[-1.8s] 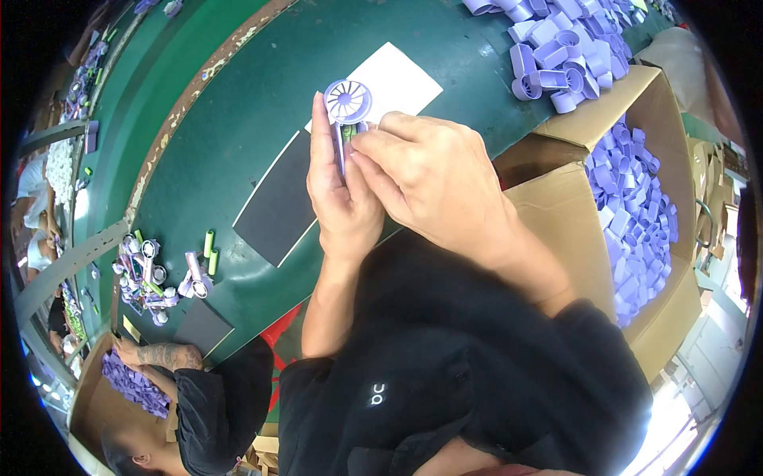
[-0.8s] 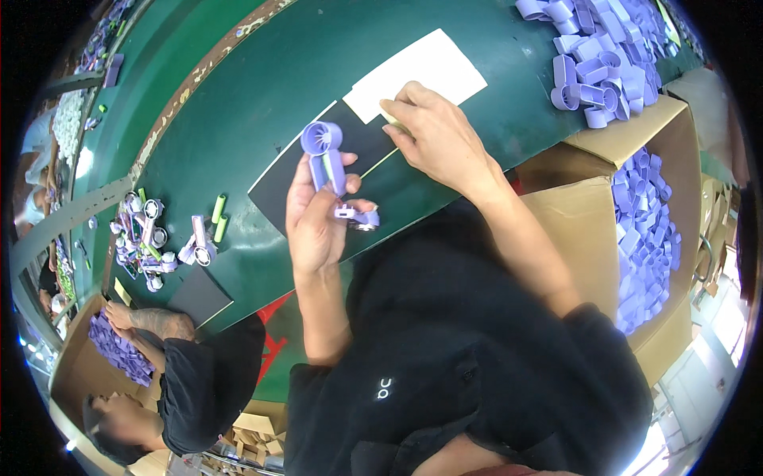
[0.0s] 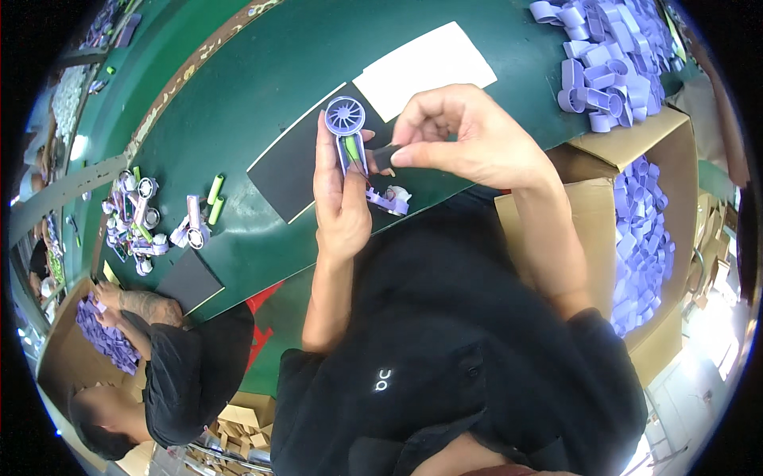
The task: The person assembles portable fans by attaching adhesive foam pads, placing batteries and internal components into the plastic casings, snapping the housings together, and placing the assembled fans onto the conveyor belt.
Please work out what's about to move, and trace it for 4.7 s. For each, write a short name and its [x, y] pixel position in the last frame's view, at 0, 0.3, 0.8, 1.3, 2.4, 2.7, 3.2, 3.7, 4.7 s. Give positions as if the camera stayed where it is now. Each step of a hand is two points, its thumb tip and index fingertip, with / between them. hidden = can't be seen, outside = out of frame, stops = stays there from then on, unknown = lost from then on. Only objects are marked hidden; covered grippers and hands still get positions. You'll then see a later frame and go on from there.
purple fan casing: [347, 133] [364, 135] [371, 130] [365, 125] [360, 126] [363, 125] [385, 113] [397, 120] [380, 107]
fan motor and circuit assembly with green battery: [384, 198] [392, 188] [402, 192] [404, 189] [399, 186] [403, 182] [411, 175] stops
small black foam pad: [384, 156] [380, 166] [383, 159] [384, 155] hidden hidden [386, 135] [385, 133] [384, 129]
left hand: [355, 164]/[327, 111] [369, 174]/[335, 107] [378, 170]/[343, 106] [375, 169]/[345, 103] [374, 153]/[345, 110] [375, 153]/[340, 104] [391, 152]/[360, 86] [392, 148]/[372, 95] [372, 166]/[356, 87]
right hand: [400, 157]/[402, 144] [397, 166]/[397, 158] [404, 152]/[411, 144] [404, 137]/[401, 127] [387, 146]/[379, 139] [384, 146]/[383, 140] [430, 103]/[436, 53] [398, 134]/[387, 99] [435, 185]/[421, 159]

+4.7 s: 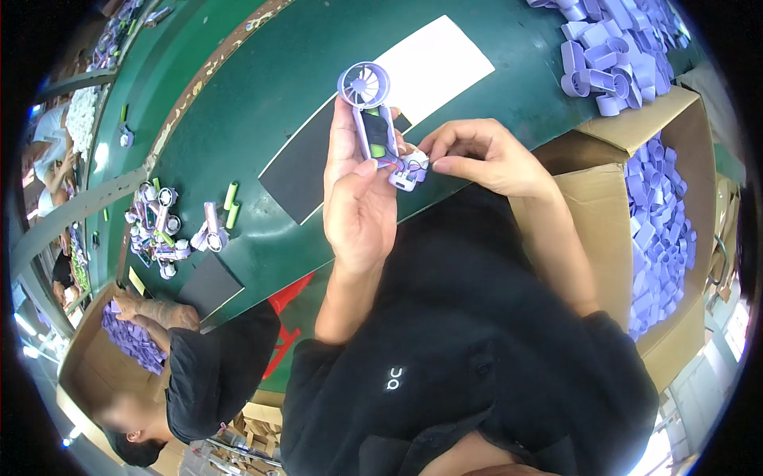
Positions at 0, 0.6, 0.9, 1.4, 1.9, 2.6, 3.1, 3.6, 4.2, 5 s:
purple fan casing: [370, 108] [376, 110] [369, 108] [393, 113] [365, 111] [380, 114] [380, 118] [361, 116] [388, 110] [408, 108]
fan motor and circuit assembly with green battery: [407, 170] [418, 170] [407, 140] hidden hidden [447, 163] [440, 156] [432, 150] [415, 179] hidden
small black foam pad: [376, 129] [381, 132] hidden hidden hidden [393, 133] [393, 132] [373, 127] [390, 133] hidden
left hand: [363, 165]/[349, 90] [360, 168]/[365, 94] [383, 167]/[355, 87] [399, 150]/[375, 91] [365, 139]/[353, 104] [365, 137]/[387, 94] [372, 142]/[391, 95] [347, 136]/[372, 91] [385, 143]/[359, 86] [400, 145]/[379, 89]
right hand: [438, 179]/[423, 154] [427, 185]/[414, 132] [406, 155]/[402, 133] [420, 139]/[415, 127] [399, 145]/[397, 136] [416, 151]/[415, 137] [416, 150]/[407, 134] [415, 157]/[392, 130] [453, 121]/[468, 42] [406, 129]/[408, 80]

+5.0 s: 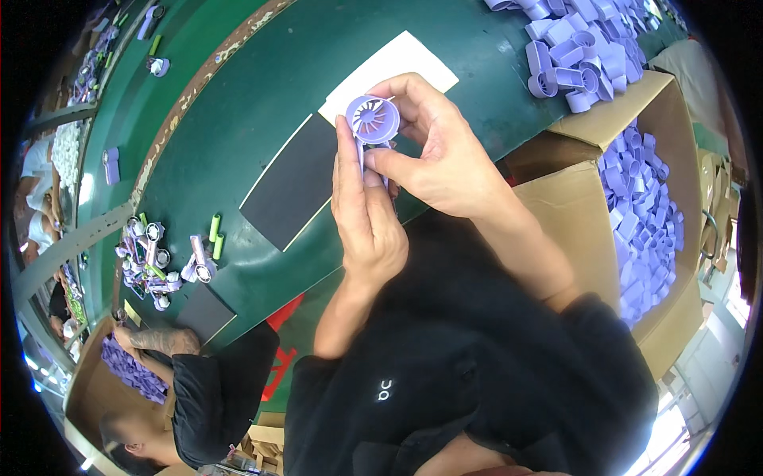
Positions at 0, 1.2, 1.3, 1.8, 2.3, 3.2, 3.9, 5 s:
purple fan casing: [372, 133] [351, 134] [349, 134] [343, 138] [335, 135] [379, 140] [393, 142] [431, 154]
fan motor and circuit assembly with green battery: hidden [392, 195] [395, 193] [401, 194] [398, 191] [411, 151] [416, 149] [447, 174]
small black foam pad: hidden [357, 158] [355, 157] [347, 156] [338, 153] hidden hidden hidden
left hand: [368, 170]/[343, 117] [339, 204]/[331, 117] [337, 202]/[330, 119] [348, 169]/[346, 119] [335, 162]/[335, 120] [382, 165]/[363, 116] [400, 173]/[373, 116] [447, 196]/[408, 142]
right hand: [371, 155]/[370, 106] [422, 192]/[401, 157] [413, 194]/[389, 157] [427, 186]/[413, 159] [429, 205]/[419, 148] [415, 147]/[425, 112] [415, 133]/[420, 101] [451, 67]/[425, 108]

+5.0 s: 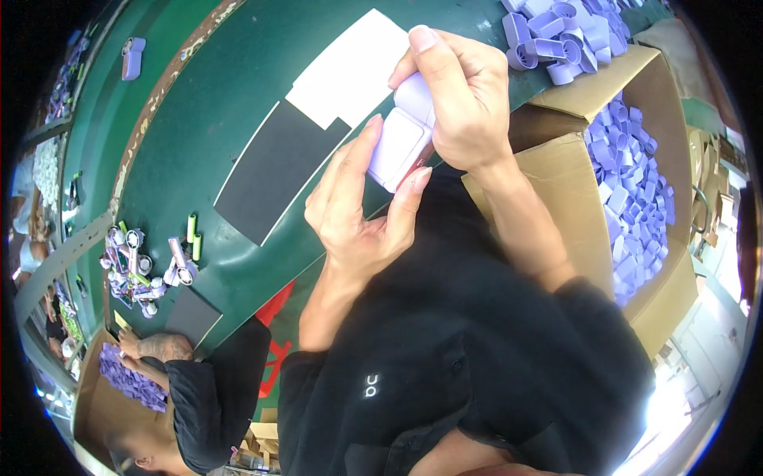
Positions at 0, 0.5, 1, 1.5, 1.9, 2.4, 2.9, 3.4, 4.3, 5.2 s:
purple fan casing: [403, 131] [395, 128] [387, 157] [322, 124] [286, 126] [134, 59] hidden hidden hidden hidden
fan motor and circuit assembly with green battery: [421, 151] [414, 147] [350, 133] [296, 124] [265, 130] [136, 49] hidden hidden hidden hidden
fan motor and circuit assembly with green battery: [180, 259] [180, 259] [180, 259] [180, 259] [180, 259] [180, 259] [180, 259] [179, 240] [368, 144] [518, 75]
fan motor and circuit assembly with green battery: [172, 273] [172, 273] [172, 273] [172, 273] [172, 273] [172, 273] [172, 273] [192, 255] [223, 170] [223, 170]
left hand: [424, 175]/[378, 121] [407, 161]/[359, 119] [415, 169]/[389, 125] [286, 159]/[345, 116] [266, 166]/[309, 117] [146, 54]/[137, 72] [130, 73]/[125, 75] [185, 251]/[167, 237] [369, 183]/[398, 155] outside
right hand: [418, 37]/[394, 83] [411, 26]/[387, 80] [332, 84]/[383, 100] [397, 26]/[375, 57] [390, 35]/[374, 62] [356, 123]/[361, 81] [379, 110]/[379, 71] [328, 178]/[311, 147] [377, 104]/[364, 104] [506, 81]/[514, 71]

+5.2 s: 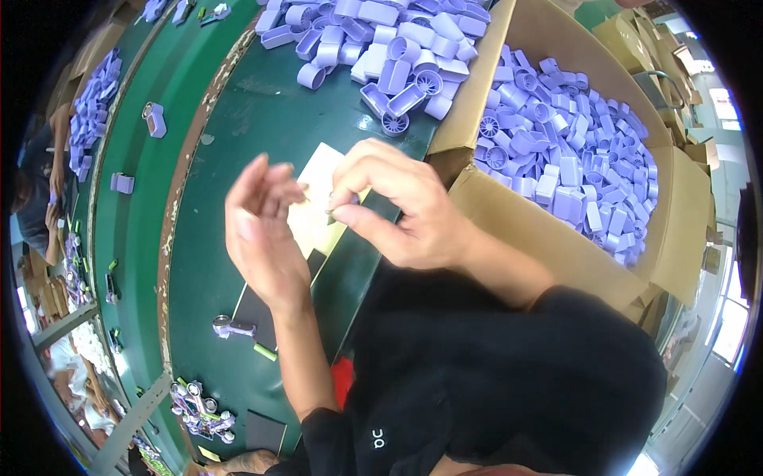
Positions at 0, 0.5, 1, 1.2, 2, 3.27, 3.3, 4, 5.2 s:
purple fan casing: [411, 95] [397, 101] [318, 243] [280, 257] [271, 257] [292, 245] [291, 244] [295, 242] [292, 238]
fan motor and circuit assembly with green battery: [342, 207] [474, 167] [310, 301] [277, 317] [271, 322] [278, 301] [276, 301] [273, 299] [300, 297]
left hand: [253, 201]/[269, 162] [386, 123]/[371, 104] [327, 283]/[285, 239] [285, 292]/[252, 269] [242, 317]/[235, 280] [298, 300]/[225, 277] [296, 300]/[226, 277] [314, 292]/[234, 280] [293, 302]/[244, 254]
right hand: [344, 210]/[341, 202] [503, 136]/[504, 120] [294, 257]/[294, 254] [276, 292]/[277, 289] [276, 302]/[279, 297] [288, 288]/[294, 285] [286, 287]/[294, 285] [289, 292]/[297, 284] [288, 266]/[265, 249]

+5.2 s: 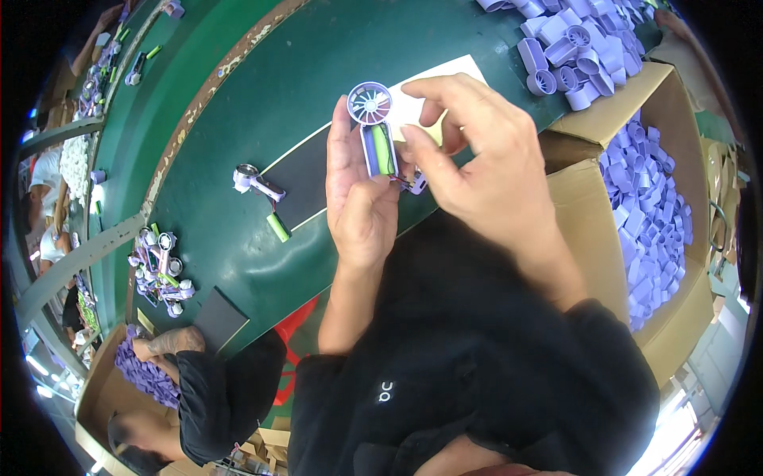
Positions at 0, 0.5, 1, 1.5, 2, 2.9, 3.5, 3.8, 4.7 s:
purple fan casing: [374, 125] [363, 129] [353, 132] [354, 134] [355, 135] [343, 137] [338, 137] [333, 137] [352, 136]
fan motor and circuit assembly with green battery: [399, 173] [394, 175] [382, 166] [371, 150] [404, 163] [374, 164] [365, 160] [362, 162] [372, 159]
left hand: [383, 175]/[345, 98] [378, 181]/[332, 99] [380, 169]/[307, 109] [398, 164]/[310, 115] [402, 164]/[311, 120] [368, 176]/[303, 119] [371, 168]/[297, 121] [375, 166]/[287, 122] [384, 169]/[298, 120]
right hand: [419, 129]/[412, 94] [415, 193]/[411, 154] [408, 169]/[414, 152] [386, 158]/[391, 146] [388, 153]/[395, 150] [402, 175]/[403, 158] [399, 171]/[406, 166] [396, 174]/[402, 162] [400, 166]/[409, 161]

